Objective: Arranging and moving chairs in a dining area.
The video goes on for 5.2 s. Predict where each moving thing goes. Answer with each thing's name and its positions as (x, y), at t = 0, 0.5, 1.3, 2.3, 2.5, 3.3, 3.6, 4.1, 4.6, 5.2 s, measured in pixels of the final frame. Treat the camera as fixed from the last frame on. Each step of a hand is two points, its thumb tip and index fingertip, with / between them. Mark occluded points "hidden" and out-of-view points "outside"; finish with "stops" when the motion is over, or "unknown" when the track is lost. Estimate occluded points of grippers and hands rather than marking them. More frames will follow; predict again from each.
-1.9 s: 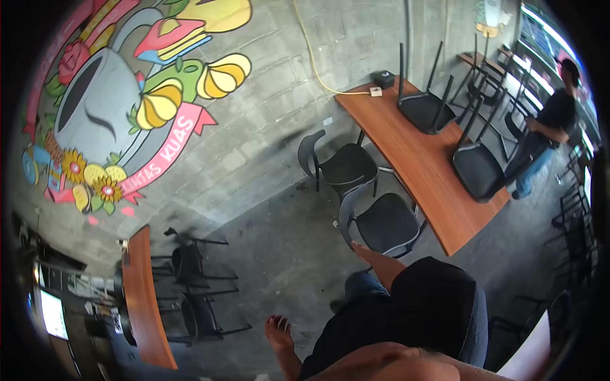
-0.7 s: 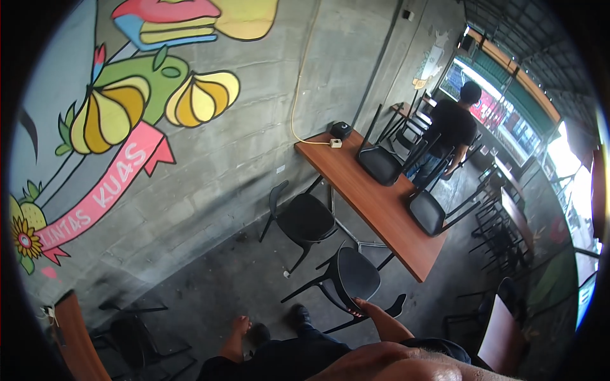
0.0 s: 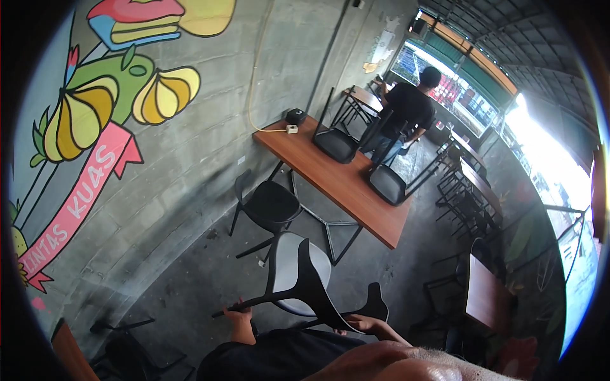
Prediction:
black plastic chair: (303, 278) (299, 287) (334, 270) (374, 221) (375, 212) (369, 212) stops
black plastic chair: (269, 206) (269, 206) (269, 206) (269, 206) (269, 206) (269, 206) (269, 206) (269, 206) (237, 232) (264, 255)
left hand: (222, 306)/(234, 301) (318, 297)/(316, 300) (232, 271)/(223, 262) (347, 192)/(339, 192) (352, 187)/(343, 186) (218, 281)/(213, 282) (186, 273)/(183, 275) (170, 290)/(166, 292) (171, 263)/(175, 271) (201, 212)/(207, 223)
right hand: (346, 325)/(336, 328) (366, 296)/(365, 289) (350, 296)/(357, 297) (415, 236)/(416, 248) (409, 234)/(408, 243) (309, 249)/(308, 251) (259, 219)/(265, 223) (245, 217)/(251, 228) (248, 254)/(246, 254) (245, 279)/(242, 282)

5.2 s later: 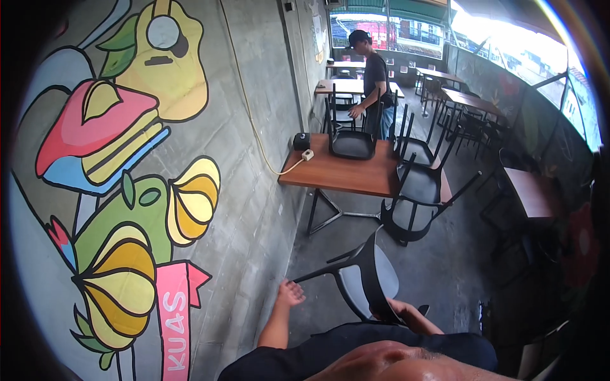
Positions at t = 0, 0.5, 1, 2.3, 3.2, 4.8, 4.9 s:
black plastic chair: (367, 278) (394, 276) (382, 254) (352, 171) (351, 187) hidden hidden
left hand: (286, 278)/(296, 283) (336, 271)/(339, 276) (382, 295)/(381, 288) (300, 154)/(300, 159) outside outside outside
right hand: (376, 308)/(373, 311) (451, 286)/(437, 292) (368, 282)/(370, 278) (381, 174)/(383, 181) (316, 274)/(313, 276) outside outside

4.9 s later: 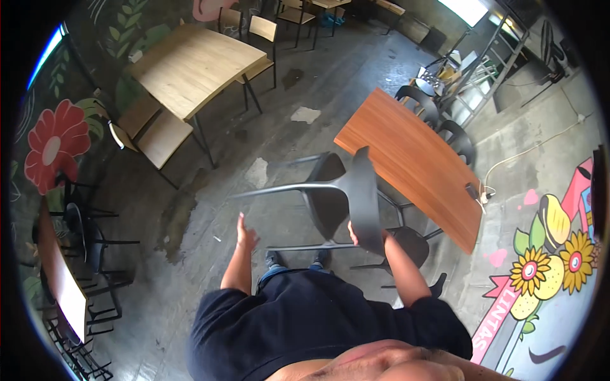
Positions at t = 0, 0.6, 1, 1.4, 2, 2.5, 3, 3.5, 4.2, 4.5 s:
black plastic chair: (335, 195) (265, 192) (329, 183) (385, 169) (382, 152) stops
black plastic chair: (410, 250) (410, 250) (410, 250) (410, 250) (410, 250) (410, 250) (380, 249) (348, 279) (270, 315) (232, 312)
left hand: (240, 215)/(245, 221) (324, 229)/(327, 224) (292, 196)/(293, 196) (342, 148)/(325, 120) (332, 152)/(327, 128) (254, 296)/(248, 294) (268, 332)/(266, 331) (229, 306)/(235, 289) (266, 308)/(246, 303) (275, 357)/(263, 364)
right hand: (359, 222)/(355, 230) (304, 219)/(308, 205) (399, 210)/(395, 216) (430, 193)/(427, 205) (419, 220)/(418, 214) (382, 265)/(377, 276) (372, 255)/(370, 270) (401, 293)/(389, 297) (306, 315)/(302, 297) (277, 293)/(282, 289)

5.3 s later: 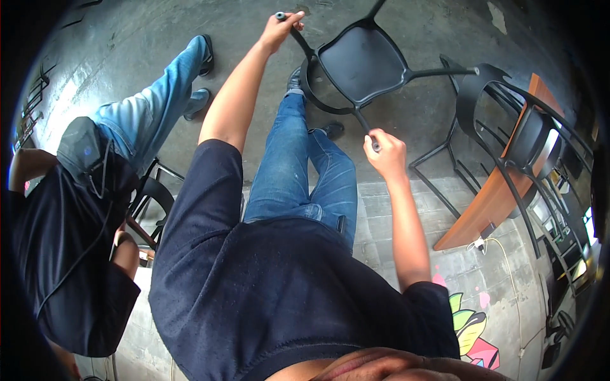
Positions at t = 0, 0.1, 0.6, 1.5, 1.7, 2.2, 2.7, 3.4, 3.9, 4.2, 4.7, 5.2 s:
black plastic chair: (360, 65) (368, 70) (403, 141) (465, 273) (474, 266) (477, 235) (473, 222) stops
left hand: (301, 19)/(298, 24) (324, 28)/(315, 38) (402, 179)/(392, 174) (462, 297)/(461, 294) (482, 280)/(480, 278) (489, 257)/(485, 247) (469, 231)/(477, 213) (235, 56)/(234, 54) outside outside unknown
right hand: (371, 140)/(373, 135) (384, 148)/(386, 149) (413, 259)/(407, 255) (417, 333)/(410, 331) (436, 319)/(430, 318) (451, 295)/(447, 292) (473, 254)/(470, 248) (453, 241)/(449, 240) (440, 132)/(433, 131) (505, 67)/(499, 63) (519, 72)/(511, 70) (535, 73)/(529, 69)

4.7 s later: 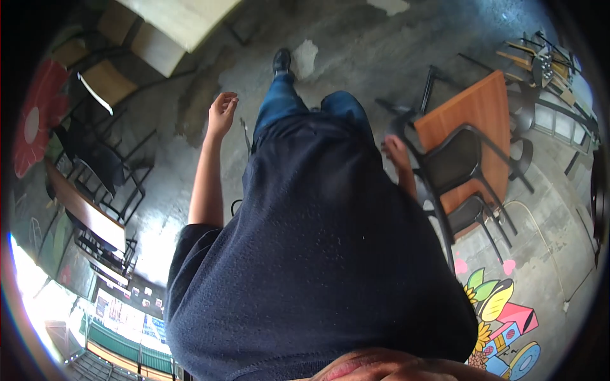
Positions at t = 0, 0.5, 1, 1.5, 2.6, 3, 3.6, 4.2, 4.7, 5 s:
black plastic chair: hidden (511, 103) (511, 103) (511, 103) (538, 100) (542, 75) (556, 104) (543, 109) (512, 121) (493, 118)
left hand: (236, 98)/(235, 95) outside outside unknown
right hand: (386, 138)/(383, 137) (419, 88)/(413, 87) (493, 57)/(488, 57) (520, 73)/(516, 70) (556, 87)/(552, 82) unknown

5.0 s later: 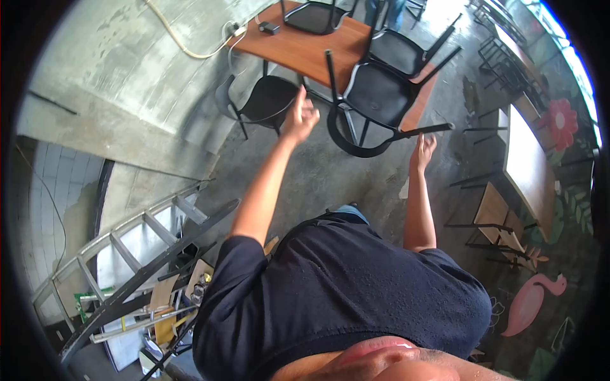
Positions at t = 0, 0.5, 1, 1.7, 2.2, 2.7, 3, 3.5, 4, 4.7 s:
black plastic chair: (267, 100) (267, 100) (263, 101) (268, 139) (243, 133) (226, 119) (238, 87) (273, 53) (288, 52) hidden
left hand: (312, 117)/(294, 93) (253, 255)/(254, 255) (219, 226)/(224, 227) (202, 134)/(206, 139) (248, 163)/(249, 156) (167, 130)/(165, 128) (175, 75)/(174, 71) (208, 43)/(218, 45) (240, 120)/(240, 125) (370, 334)/(368, 331)
right hand: (414, 134)/(419, 133) (268, 141)/(270, 139) (238, 123)/(247, 128) (307, 169)/(303, 169) (181, 156)/(190, 145) (201, 97)/(210, 102) (244, 67)/(250, 76) (293, 58)/(295, 61) (295, 72)/(306, 64) (264, 280)/(265, 277)

